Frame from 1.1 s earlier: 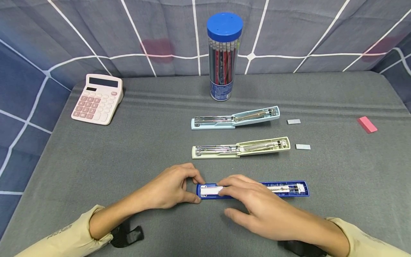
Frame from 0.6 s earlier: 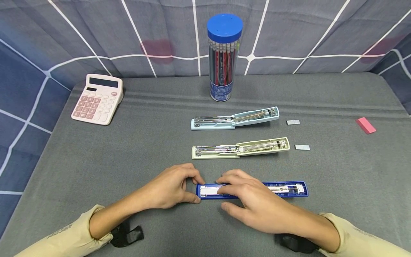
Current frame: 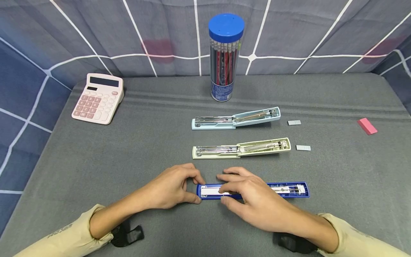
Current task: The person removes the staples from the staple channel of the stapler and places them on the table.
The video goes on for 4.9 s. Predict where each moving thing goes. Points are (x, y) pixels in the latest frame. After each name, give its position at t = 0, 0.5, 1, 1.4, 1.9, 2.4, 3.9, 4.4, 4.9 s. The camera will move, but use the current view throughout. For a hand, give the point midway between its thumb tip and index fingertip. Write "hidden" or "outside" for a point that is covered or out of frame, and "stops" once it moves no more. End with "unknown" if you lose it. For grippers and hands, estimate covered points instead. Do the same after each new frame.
silver strip of staples: (213, 191) (213, 191) (213, 191) (214, 191) (215, 191) (214, 192) (225, 185) (246, 185) (278, 183)
right hand: (218, 200) (217, 202) (209, 201) (205, 198) (203, 198) (202, 198) (219, 191) (239, 191) (274, 189)

